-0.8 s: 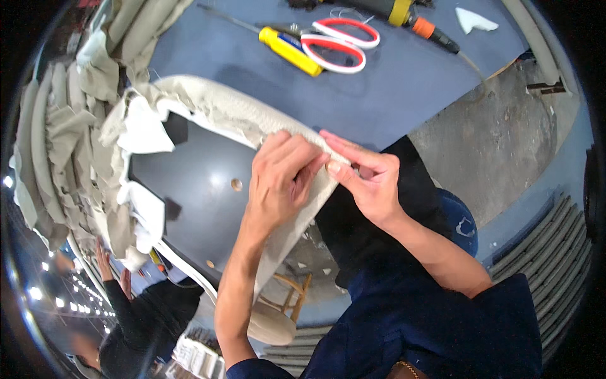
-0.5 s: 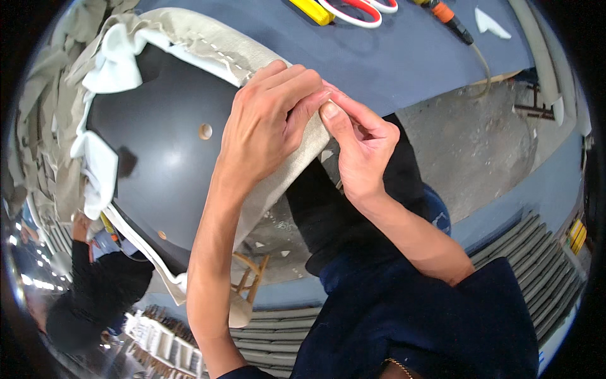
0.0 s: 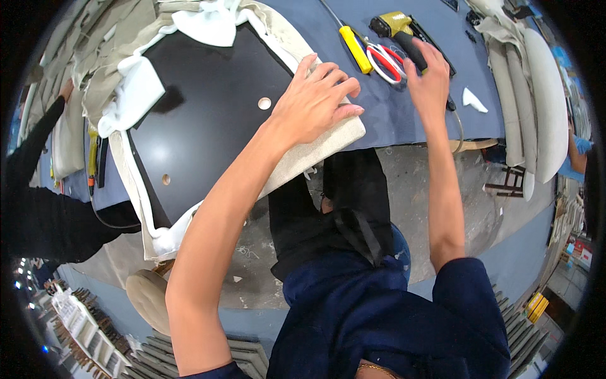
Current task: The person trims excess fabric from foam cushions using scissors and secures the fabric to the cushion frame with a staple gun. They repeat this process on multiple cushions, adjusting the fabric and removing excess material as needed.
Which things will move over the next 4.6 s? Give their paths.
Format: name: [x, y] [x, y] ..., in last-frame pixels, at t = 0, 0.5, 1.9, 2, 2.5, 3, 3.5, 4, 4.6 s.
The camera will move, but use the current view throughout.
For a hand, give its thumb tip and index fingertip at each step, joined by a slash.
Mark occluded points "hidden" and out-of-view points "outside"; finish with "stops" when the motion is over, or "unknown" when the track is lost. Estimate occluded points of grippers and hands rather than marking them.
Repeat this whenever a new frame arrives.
yellow and black pneumatic staple gun: [409, 40] [445, 35] [394, 140] [432, 125] [462, 93] stops
yellow-handled screwdriver: [348, 37] [348, 37] [348, 37] [348, 37] [348, 37] outside [409, 74] [404, 70] [431, 77]
left hand: [360, 111]/[349, 97] [359, 105]/[352, 99] [326, 94]/[328, 76] [347, 104]/[343, 84] [349, 148]/[352, 107] [348, 138]/[349, 102] [349, 138]/[342, 86] [352, 136]/[346, 88] [360, 130]/[356, 67]
right hand: [405, 58]/[416, 42] [440, 28]/[439, 26] [366, 146]/[380, 147] [409, 130]/[424, 124] [358, 72]/[364, 60] [390, 6]/[372, 11] [380, 68]/[388, 53] [395, 58]/[395, 50] [405, 64]/[403, 54]

